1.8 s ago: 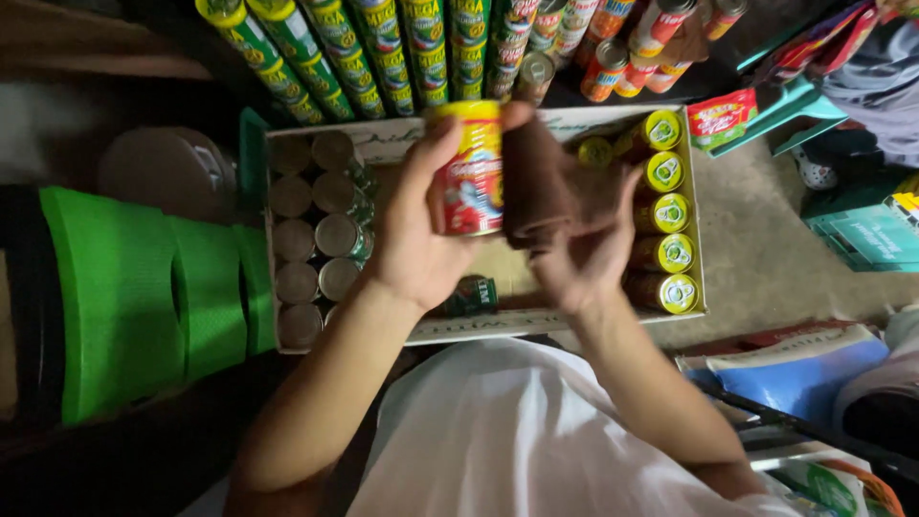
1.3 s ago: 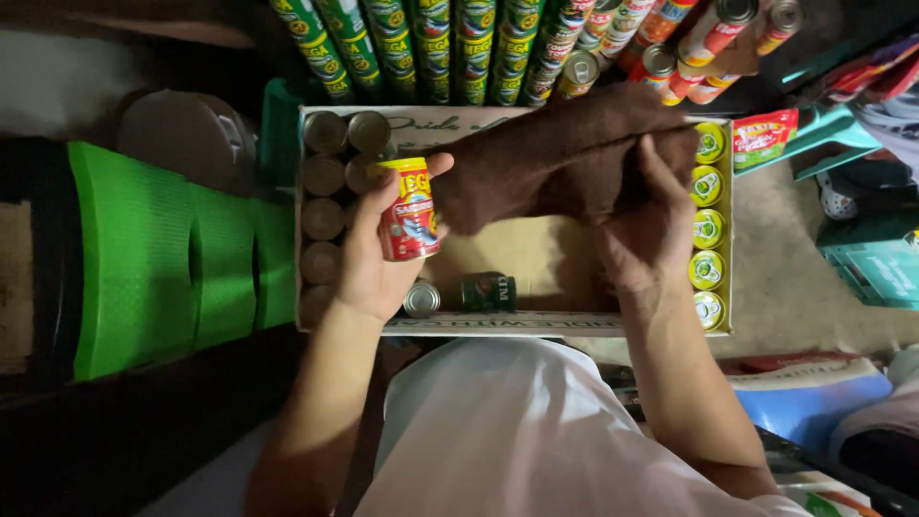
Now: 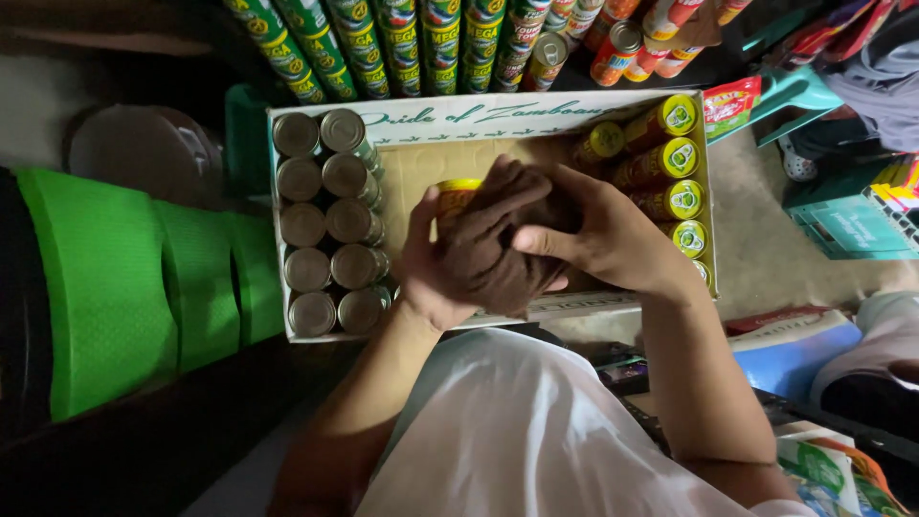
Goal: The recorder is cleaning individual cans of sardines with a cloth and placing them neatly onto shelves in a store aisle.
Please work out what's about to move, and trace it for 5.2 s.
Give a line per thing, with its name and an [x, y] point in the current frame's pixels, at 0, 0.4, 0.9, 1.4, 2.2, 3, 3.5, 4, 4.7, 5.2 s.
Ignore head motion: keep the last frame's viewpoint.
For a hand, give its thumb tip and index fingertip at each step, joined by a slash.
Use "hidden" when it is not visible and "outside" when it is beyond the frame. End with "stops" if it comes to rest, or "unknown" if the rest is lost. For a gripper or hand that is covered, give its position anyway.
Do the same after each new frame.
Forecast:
red and yellow sardine can: [457, 204] [461, 213] [484, 143] [491, 127] [505, 95] [480, 105] [468, 110] [505, 114] [505, 117] [496, 116]
brown cloth: [500, 241] [576, 178] [480, 202] [505, 149] [494, 170] [502, 115] [521, 176] [583, 148] [590, 146] [583, 175]
left hand: [437, 191]/[509, 162] [439, 177]/[494, 164] [465, 153]/[500, 145] [467, 107]/[511, 110] [475, 84]/[516, 96] [463, 107]/[495, 101] [413, 83]/[467, 82] [508, 102]/[522, 95] [510, 109]/[521, 108] [518, 127]/[507, 73]
right hand: [521, 242]/[515, 182] [594, 163]/[594, 143] [508, 239]/[473, 177] [518, 193]/[489, 129] [504, 214]/[480, 148] [504, 164]/[485, 94] [540, 189]/[558, 143] [549, 153]/[576, 126] [554, 148]/[577, 123] [569, 169]/[596, 147]

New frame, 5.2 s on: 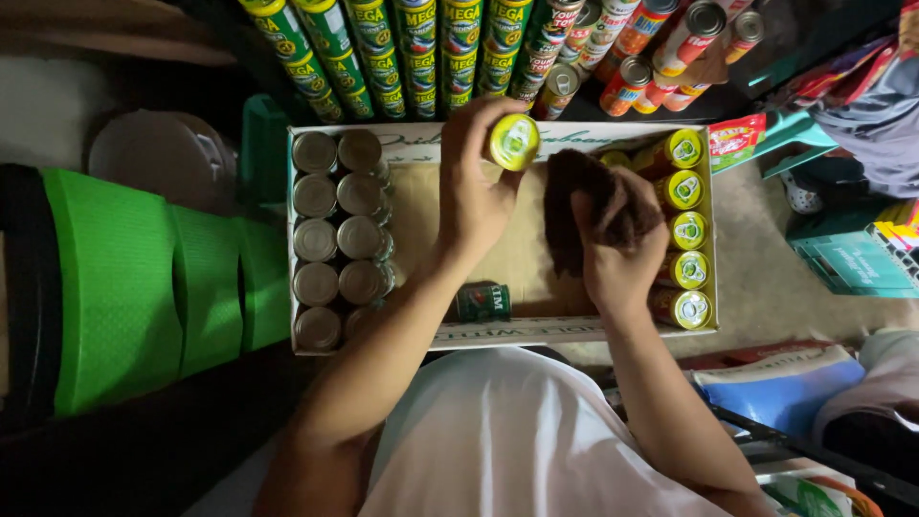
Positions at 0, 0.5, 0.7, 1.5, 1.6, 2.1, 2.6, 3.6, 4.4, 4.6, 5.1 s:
red and yellow sardine can: [510, 144] [513, 153] [515, 152] [524, 152] [526, 144] [515, 150] [500, 112] [562, 150] outside outside hidden
brown cloth: [592, 205] [532, 208] [573, 159] [571, 156] [559, 180] [561, 194] [513, 209] [527, 240] [501, 212] [509, 228] [501, 210]
left hand: [530, 154]/[522, 105] [525, 155]/[536, 121] [518, 161]/[533, 123] [516, 159]/[541, 121] [515, 163]/[545, 121] [504, 161]/[529, 107] [532, 140]/[481, 67] [595, 176]/[559, 106] [510, 255]/[502, 222] [513, 253]/[511, 220] [511, 244]/[499, 220]
right hand: [578, 198]/[605, 178] [530, 208]/[513, 183] [547, 152]/[575, 142] [556, 161]/[572, 143] [544, 178]/[561, 161] [529, 194]/[553, 170] [497, 289]/[473, 253] [535, 202]/[571, 148] outside outside [606, 166]/[631, 130]

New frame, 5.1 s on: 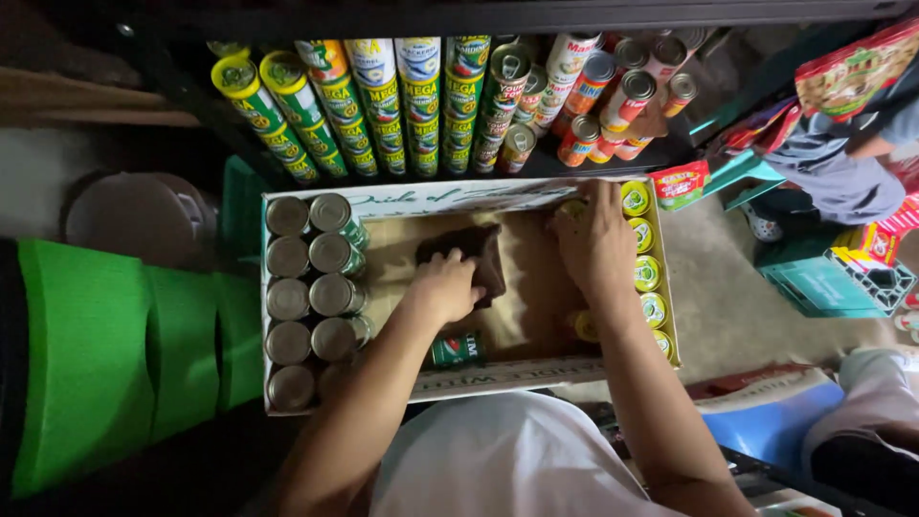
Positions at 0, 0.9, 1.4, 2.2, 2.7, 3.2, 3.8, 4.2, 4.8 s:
red and yellow sardine can: [569, 215] [468, 210] [453, 208] [447, 188] [423, 173] [424, 171] [457, 225] [455, 221] [451, 215]
brown cloth: [467, 261] [473, 282] [460, 292] [432, 252] [422, 235] [429, 223] [453, 200] [441, 219] [449, 196]
left hand: [478, 294]/[468, 271] [491, 225]/[464, 192] [471, 204]/[445, 174] [418, 184]/[442, 186] [396, 167]/[425, 190] [391, 161]/[425, 186] [429, 175]/[455, 175] [425, 175]/[456, 187] [421, 170]/[450, 183]
right hand: [560, 217]/[578, 184] [495, 221]/[498, 211] [455, 285]/[463, 274] [444, 288]/[451, 261] [456, 270]/[454, 246] [459, 259]/[457, 234] [478, 226]/[487, 208] [496, 234]/[481, 229] [479, 216]/[485, 210]

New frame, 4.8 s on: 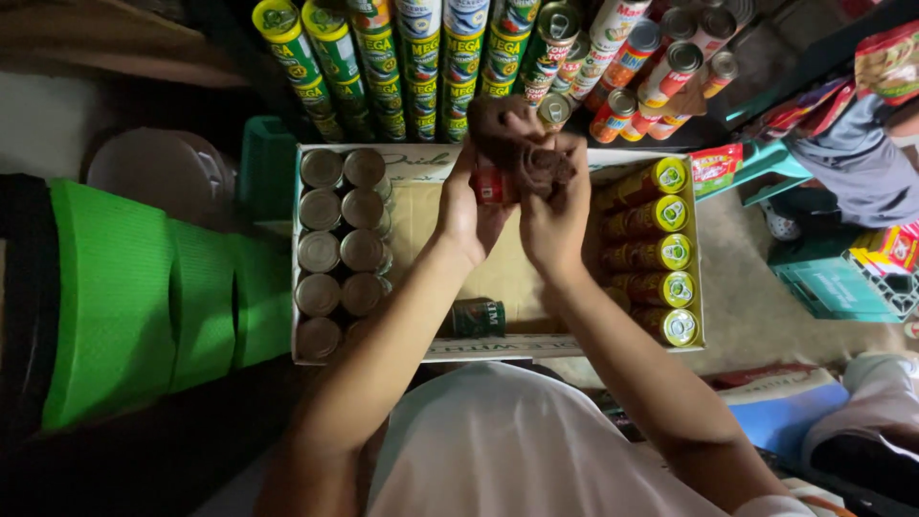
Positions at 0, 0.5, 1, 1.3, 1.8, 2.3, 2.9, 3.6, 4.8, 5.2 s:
red and yellow sardine can: [492, 180] [499, 185] [489, 155] [495, 158] [517, 155] [564, 125] [703, 18] outside [467, 289] [466, 260]
brown cloth: [517, 146] [527, 158] [565, 198] [571, 193] [583, 212] [611, 245] [627, 286] [586, 287] [528, 292] [503, 279]
left hand: [467, 131]/[495, 147] [466, 151]/[495, 144] [446, 132]/[480, 142] [503, 145]/[492, 145] [523, 143]/[503, 138] [568, 132]/[556, 112] [713, 38]/outside outside [487, 304]/[494, 255] [468, 287]/[466, 249]
right hand: [528, 178]/[538, 170] [532, 207]/[541, 194] [537, 215]/[601, 179] [545, 221]/[576, 195] [569, 229]/[586, 216] [594, 261]/[629, 250] [617, 291]/[645, 273] [578, 306]/[591, 276] [497, 310]/[522, 301] [478, 306]/[501, 296]

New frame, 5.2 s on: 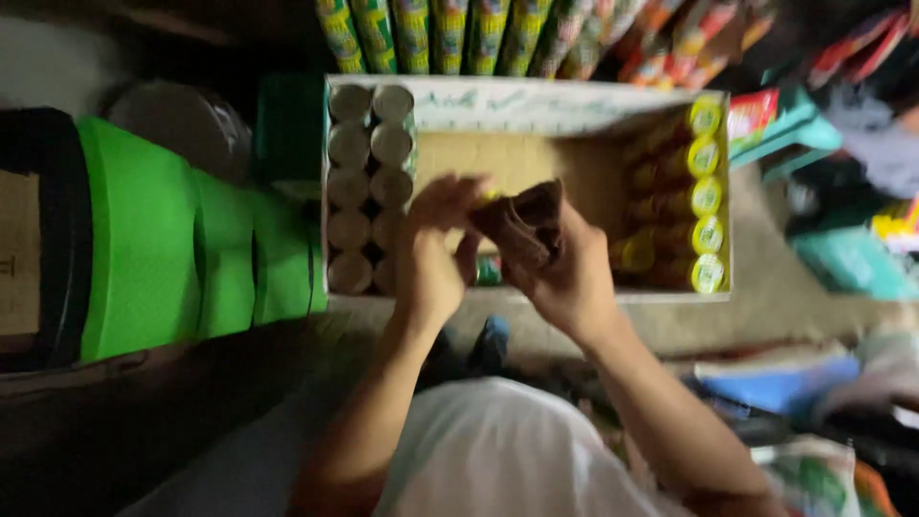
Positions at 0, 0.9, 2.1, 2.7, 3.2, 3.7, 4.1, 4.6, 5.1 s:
red and yellow sardine can: [485, 204] [483, 221] [453, 210] [467, 151] [516, 158] outside outside outside outside
brown cloth: [523, 224] [545, 201] [522, 211] stops
left hand: [487, 232]/[486, 191] [481, 235]/[497, 199] [496, 226]/[445, 178] [436, 133]/[462, 119] [482, 138]/[505, 131] [587, 51]/[587, 21] outside outside outside
right hand: [501, 246]/[525, 234] [513, 230]/[550, 225] [524, 240]/[531, 228] [548, 239]/[542, 233] [530, 199]/[546, 148] [642, 46]/outside outside outside outside

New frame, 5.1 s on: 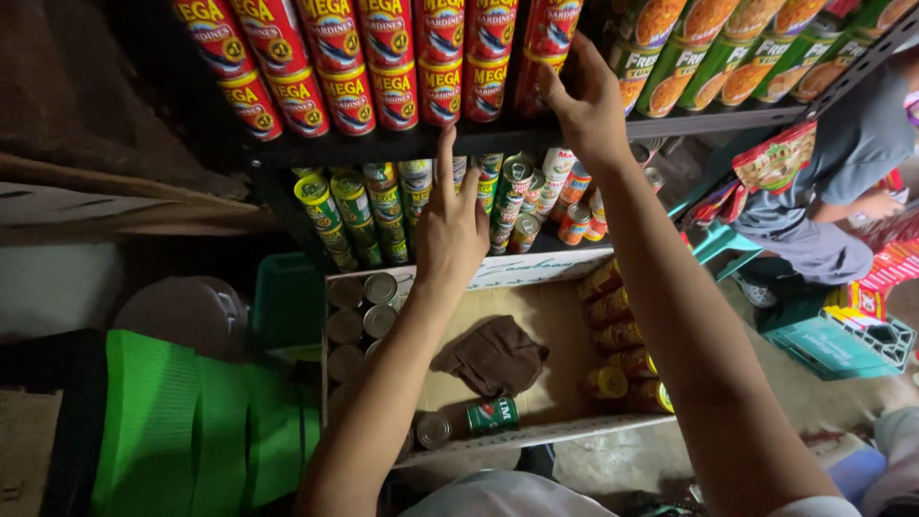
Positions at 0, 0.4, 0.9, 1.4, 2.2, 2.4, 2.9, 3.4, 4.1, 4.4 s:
red and yellow sardine can: [536, 85] [541, 86] [540, 80] [529, 51] [515, 30] [515, 28] [517, 28] [516, 26] [524, 18] hidden
red and yellow sardine can: [553, 23] [554, 40] [546, 50] outside outside outside [519, 0] outside hidden hidden
left hand: [475, 207]/[476, 178] [474, 207]/[473, 189] [469, 207]/[469, 192] [473, 210]/[480, 183] [467, 218]/[478, 189] [470, 219]/[480, 189] [471, 220]/[483, 188] [475, 217]/[484, 187] [470, 211]/[482, 196] [470, 207]/[477, 192]
right hand: [541, 75]/[552, 30] [545, 77]/[555, 30] [538, 83]/[549, 45] [527, 59]/[552, 27] [502, 63]/[523, 28] [502, 65]/[522, 30] [503, 68]/[522, 26] [505, 65]/[523, 28] [516, 66]/[531, 33] [562, 142]/[558, 91]

